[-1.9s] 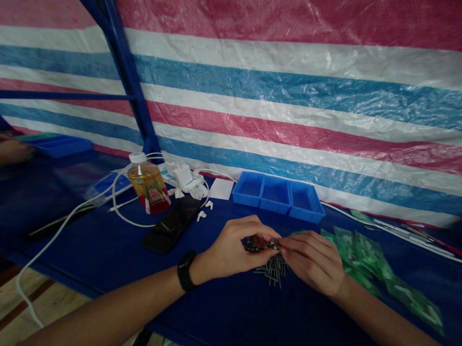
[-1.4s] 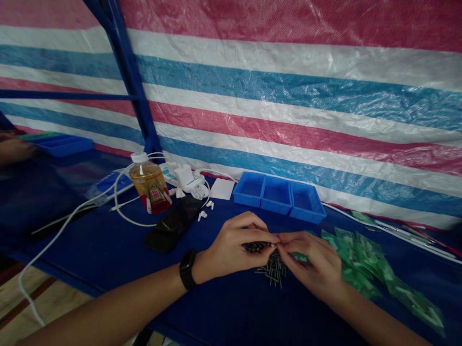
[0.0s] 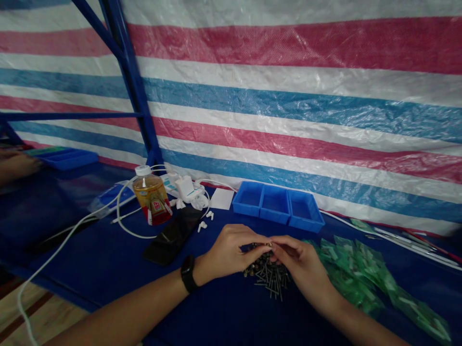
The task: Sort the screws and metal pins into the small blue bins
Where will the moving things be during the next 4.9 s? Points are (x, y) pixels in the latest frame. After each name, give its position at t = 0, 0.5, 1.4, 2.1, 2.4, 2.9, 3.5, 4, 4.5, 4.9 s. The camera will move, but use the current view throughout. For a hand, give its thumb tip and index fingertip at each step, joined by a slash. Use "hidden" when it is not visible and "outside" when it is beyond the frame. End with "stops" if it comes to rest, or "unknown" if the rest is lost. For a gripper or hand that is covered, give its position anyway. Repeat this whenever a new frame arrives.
small metal screw: (270, 245) (270, 244) (271, 243) (273, 250) (276, 250) (274, 245) (268, 238) (271, 242) (269, 243) (258, 220)
left hand: (268, 248)/(272, 244) (267, 247)/(272, 243) (266, 247)/(273, 241) (271, 258)/(275, 249) (269, 254)/(276, 251) (270, 251)/(272, 245) (266, 244)/(266, 241) (269, 247)/(269, 242) (269, 248)/(271, 243) (259, 225)/(259, 220)
right hand: (270, 245)/(265, 240) (265, 251)/(268, 251) (273, 247)/(273, 246) (274, 255)/(274, 252) (276, 255)/(277, 252) (275, 252)/(277, 250) (276, 243)/(277, 241) (273, 247)/(273, 242) (273, 248)/(273, 239) (279, 231)/(280, 221)

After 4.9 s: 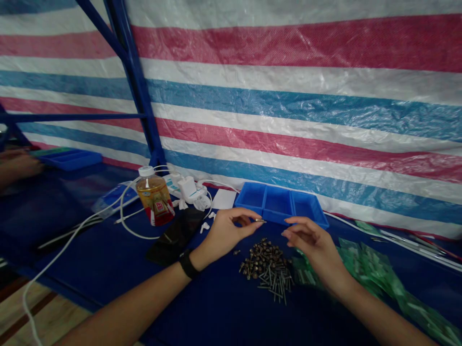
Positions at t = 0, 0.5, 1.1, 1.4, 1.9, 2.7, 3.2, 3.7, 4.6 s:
left hand: (263, 226)/(262, 222) (257, 185)/(258, 184) (247, 213)/(252, 209) (251, 208)/(262, 207) (256, 243)/(264, 241) (254, 207)/(254, 206) (277, 251)/(283, 249) (276, 233)/(275, 237) (276, 245)/(283, 239)
right hand: (283, 233)/(284, 223) (290, 226)/(288, 223) (296, 221)/(294, 220) (288, 231)/(283, 229) (283, 247)/(275, 249) (287, 245)/(283, 243) (283, 247)/(282, 249) (281, 247)/(278, 240) (283, 247)/(276, 243)

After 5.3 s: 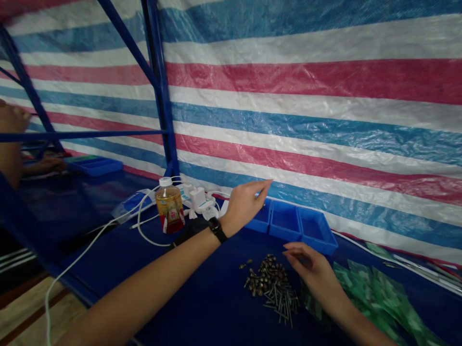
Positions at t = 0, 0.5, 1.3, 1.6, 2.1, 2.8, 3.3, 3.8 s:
small metal screw: hidden hidden hidden hidden (287, 262) (287, 255) (286, 257) (287, 250)
left hand: (268, 191)/(275, 185) (255, 251)/(257, 249) (248, 242)/(249, 245) (253, 195)/(259, 193) (271, 255)/(276, 256) (285, 260)/(291, 260) (285, 258)/(290, 259) (285, 255)/(290, 256)
right hand: (287, 254)/(282, 248) (286, 264)/(279, 265) (283, 265)/(278, 265) (283, 263)/(279, 266) (290, 256)/(284, 260) (287, 252)/(283, 249) stops

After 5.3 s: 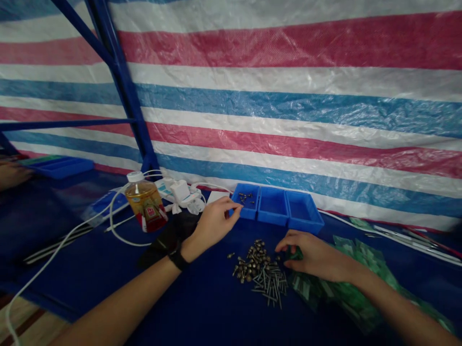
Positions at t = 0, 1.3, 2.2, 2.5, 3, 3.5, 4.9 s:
small metal screw: hidden hidden (261, 234) (259, 226) (258, 230) (266, 217) hidden
left hand: (240, 206)/(245, 209) (243, 194)/(248, 188) (256, 236)/(259, 233) (259, 229)/(259, 227) (256, 234)/(256, 231) (249, 215)/(253, 211) (249, 183)/(242, 195)
right hand: (285, 262)/(275, 254) (274, 240)/(262, 233) (263, 242)/(260, 235) (258, 233)/(260, 225) (260, 236)/(258, 229) (265, 225)/(264, 217) (264, 217)/(265, 216)

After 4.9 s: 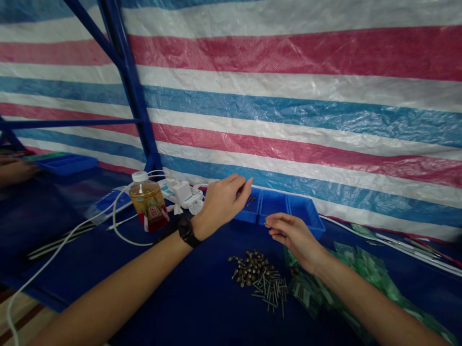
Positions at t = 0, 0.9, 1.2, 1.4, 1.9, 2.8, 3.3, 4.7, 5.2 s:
small metal screw: hidden hidden hidden hidden (258, 247) (252, 225) hidden hidden hidden
left hand: (253, 186)/(245, 198) (247, 155)/(237, 177) (244, 197)/(233, 213) (240, 217)/(231, 226) (253, 249)/(250, 249) (249, 228)/(249, 228) (240, 193)/(242, 193) (256, 241)/(251, 244) (254, 241)/(251, 242)
right hand: (267, 220)/(267, 219) (265, 221)/(259, 227) (258, 257)/(248, 250) (259, 258)/(252, 257) (262, 255)/(256, 252) (258, 229)/(254, 226) (261, 256)/(254, 248) (255, 237)/(260, 234) (256, 240)/(258, 234)

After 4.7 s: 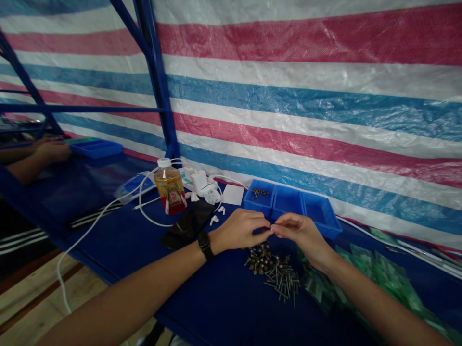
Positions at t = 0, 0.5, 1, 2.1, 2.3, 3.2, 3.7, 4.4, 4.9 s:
small metal screw: hidden hidden hidden (267, 245) (268, 247) (281, 216) (282, 233) (275, 223) hidden
left hand: (271, 232)/(266, 235) (269, 232)/(265, 232) (267, 226)/(262, 229) (253, 213)/(250, 212) (251, 213)/(251, 213) (281, 226)/(273, 224) (283, 234)/(275, 234) (276, 228)/(272, 229) (269, 194)/(269, 192)
right hand: (271, 228)/(275, 226) (272, 231)/(274, 226) (272, 230)/(270, 230) (273, 248)/(266, 248) (276, 252)/(266, 249) (283, 219)/(285, 213) (284, 215)/(286, 212) (279, 222)/(281, 219) (288, 210)/(287, 209)

